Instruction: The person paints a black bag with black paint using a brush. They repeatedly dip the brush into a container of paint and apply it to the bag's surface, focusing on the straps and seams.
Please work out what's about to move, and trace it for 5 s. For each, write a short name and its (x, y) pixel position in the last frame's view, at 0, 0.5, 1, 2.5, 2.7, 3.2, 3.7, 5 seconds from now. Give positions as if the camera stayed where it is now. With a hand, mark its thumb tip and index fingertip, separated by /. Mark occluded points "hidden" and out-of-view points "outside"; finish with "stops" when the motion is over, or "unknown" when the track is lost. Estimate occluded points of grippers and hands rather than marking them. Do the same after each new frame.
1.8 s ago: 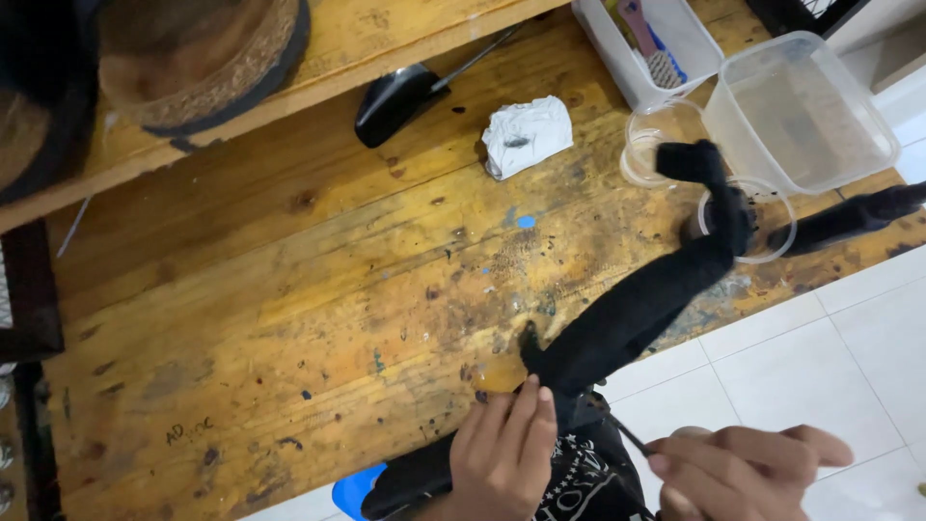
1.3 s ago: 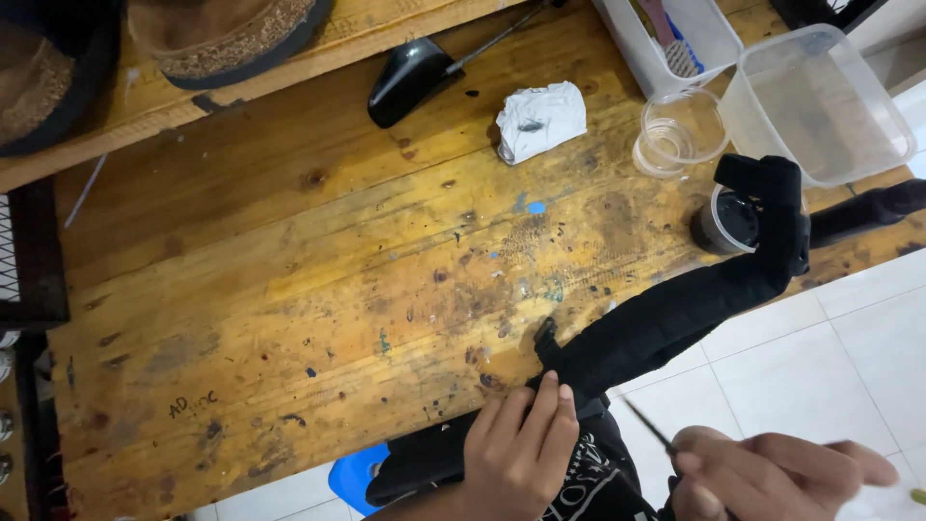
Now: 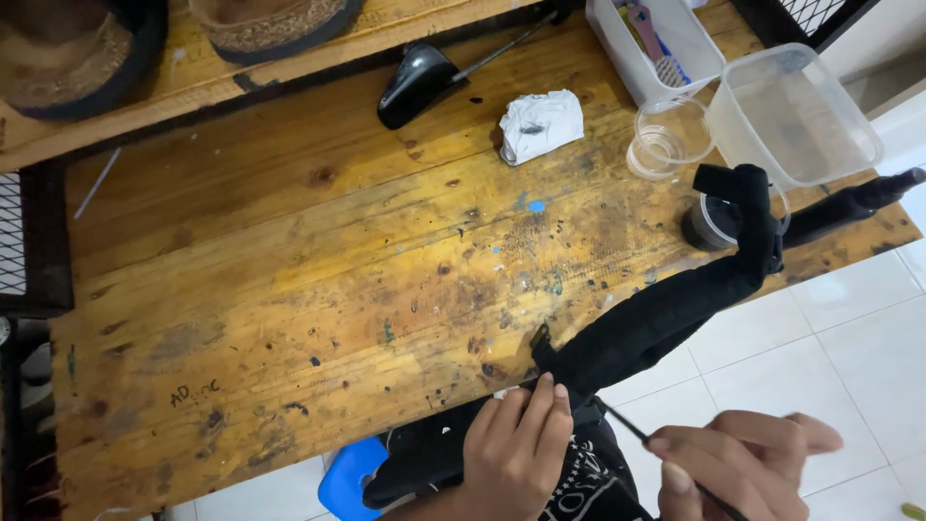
black bag with padded straps: (586, 362) (577, 395) (569, 423) (373, 492) (363, 497) (340, 510) (394, 469) (467, 419)
thin black paintbrush: (683, 470) outside outside (588, 493) (535, 454) (491, 420) (560, 335) (690, 308)
left hand: (574, 405)/(566, 398) (548, 435)/(545, 423) (551, 478)/(532, 447) (351, 428)/(340, 400) (329, 430)/(325, 401) (316, 446)/(312, 409) (397, 500)/(387, 405) (443, 440)/(468, 443)
right hand: (676, 445)/(649, 453) (683, 496)/(656, 503) outside (515, 495)/(531, 486) (440, 491)/(480, 480) (412, 457)/(464, 472) (481, 353)/(530, 382) (593, 269)/(653, 310)

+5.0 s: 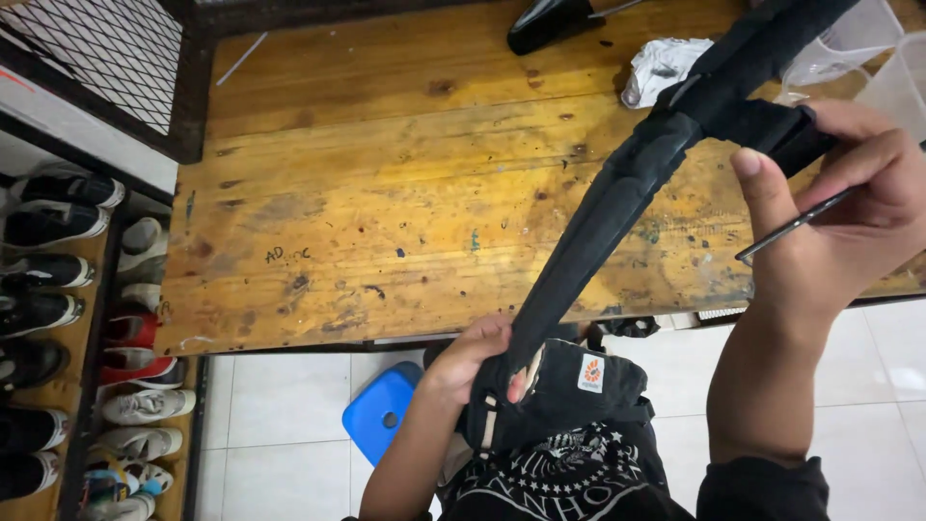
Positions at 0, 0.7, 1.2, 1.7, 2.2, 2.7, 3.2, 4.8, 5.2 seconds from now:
black bag with padded straps: (547, 307) (549, 329) (546, 291) (539, 271) (545, 283) (525, 298) (517, 295) (550, 294) (546, 295)
thin black paintbrush: (854, 192) (813, 131) (770, 65) (687, 56) outside outside outside hidden hidden
left hand: (508, 336)/(528, 351) (534, 376)/(546, 344) (543, 335)/(545, 318) (542, 303)/(542, 294) (551, 318)/(549, 306) (537, 340)/(529, 323) (529, 334)/(519, 317) (541, 336)/(536, 360) (531, 339)/(526, 368)
right hand: (742, 145)/(801, 200) (713, 144)/(768, 174) (677, 93)/(732, 108) (617, 98)/(653, 100) outside outside outside/(915, 190) unknown

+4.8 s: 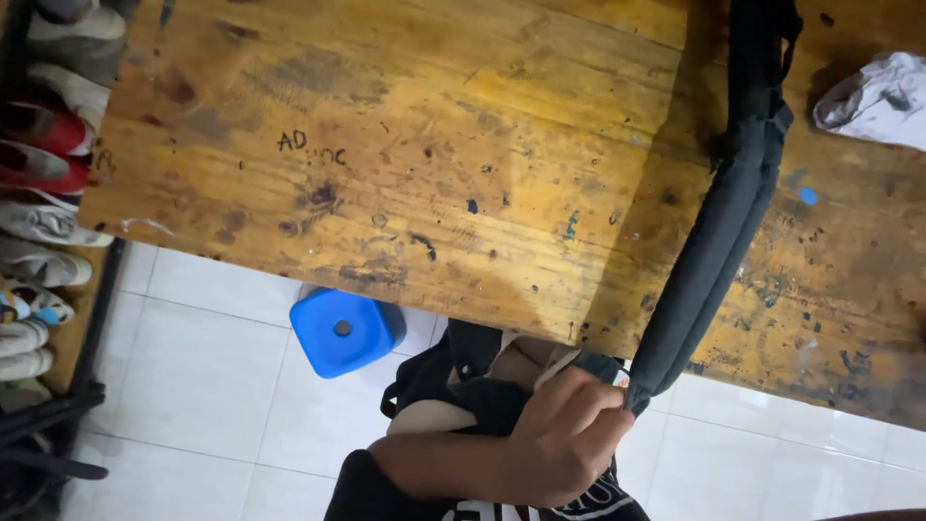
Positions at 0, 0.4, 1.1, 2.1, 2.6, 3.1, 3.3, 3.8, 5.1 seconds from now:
black bag with padded straps: (663, 355) (659, 354) (670, 358) (687, 387) (694, 386) (696, 389) (702, 381) (718, 354) (745, 412)
thin black paintbrush: hidden hidden (779, 388) (759, 359) (751, 357) (776, 356) (791, 365) (824, 393) outside
left hand: (633, 402)/(613, 426) (621, 403)/(599, 431) (639, 438)/(645, 460) (613, 507)/(608, 508) outside outside/(628, 512) (615, 519)/(622, 509) (688, 345)/(709, 281) (690, 351)/(802, 355)

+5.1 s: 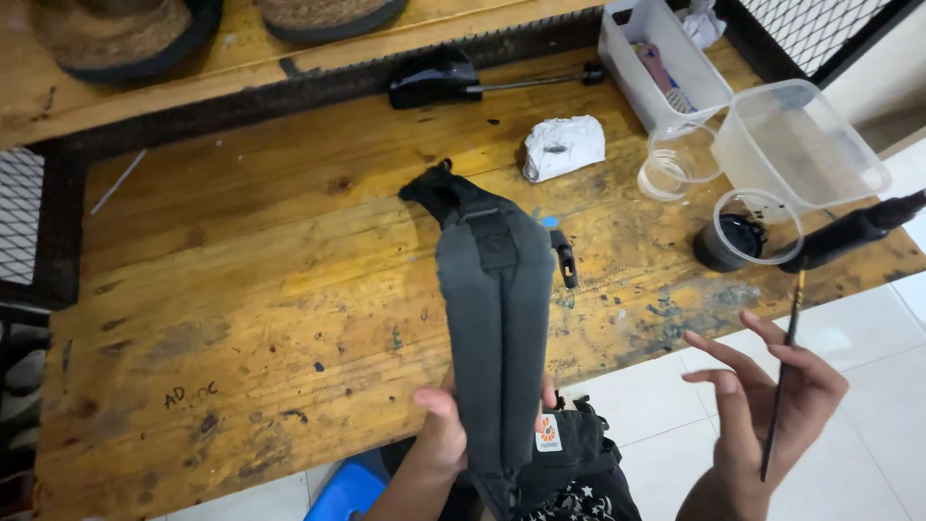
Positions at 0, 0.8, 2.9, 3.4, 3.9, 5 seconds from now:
black bag with padded straps: (501, 412) (513, 409) hidden hidden (471, 391) (467, 397)
thin black paintbrush: (784, 369) (666, 153) (822, 216) (818, 217) hidden (554, 347)
left hand: (420, 397)/(536, 347) (455, 377)/(560, 355) unknown
right hand: (719, 370)/(773, 356) (672, 193)/(658, 121) (798, 200)/(799, 217) (797, 202)/(801, 219) unknown

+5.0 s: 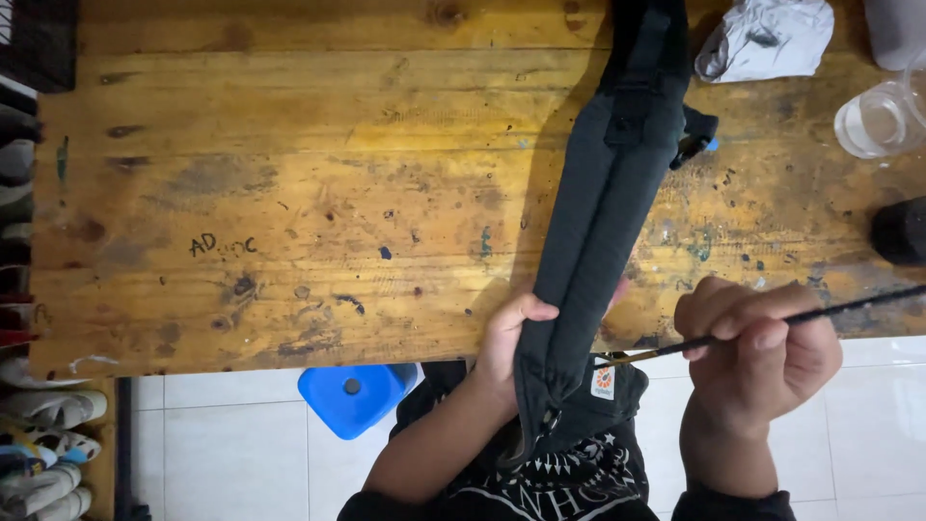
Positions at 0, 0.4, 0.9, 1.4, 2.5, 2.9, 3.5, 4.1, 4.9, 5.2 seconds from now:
thin black paintbrush: (760, 324) (734, 293) (712, 297) (710, 307) (713, 323) (714, 326) (712, 334) (697, 339) (707, 338) (713, 333)
right hand: (768, 331)/(732, 336) (696, 306)/(676, 321) (676, 306)/(664, 324) (674, 315)/(664, 330) (671, 331)/(663, 340) (675, 329)/(668, 339) (682, 338)/(675, 347) (653, 344)/(651, 349) stops

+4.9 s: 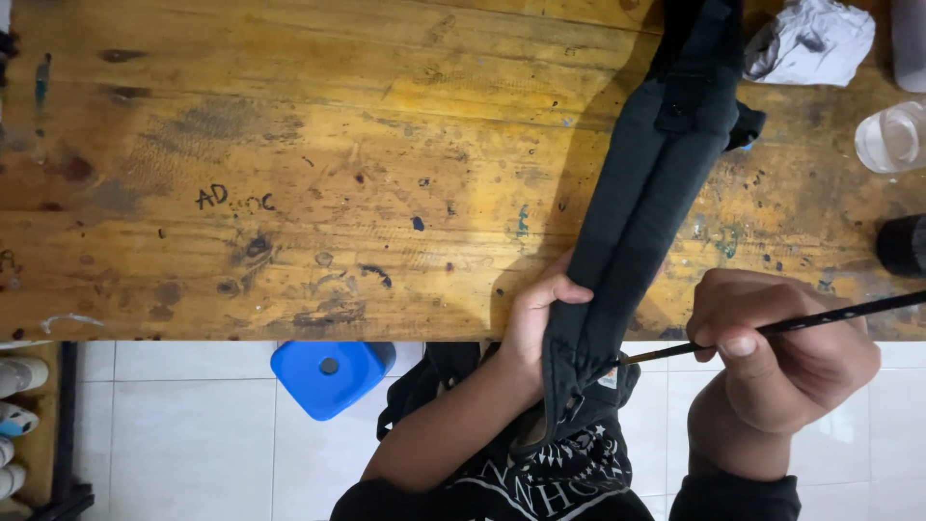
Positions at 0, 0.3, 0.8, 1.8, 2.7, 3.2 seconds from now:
thin black paintbrush: (778, 327) (784, 322) (813, 319) (788, 318) (785, 328) (823, 331)
left hand: (590, 295)/(610, 247) (587, 293)/(611, 238) (582, 291)/(632, 232) (583, 288)/(630, 217) (579, 291)/(630, 221) (583, 290)/(624, 214)
right hand: (725, 328)/(712, 338) (725, 327)/(714, 333) (781, 331)/(749, 335) (758, 326)/(721, 331) (755, 338)/(722, 340) (789, 342)/(757, 344)

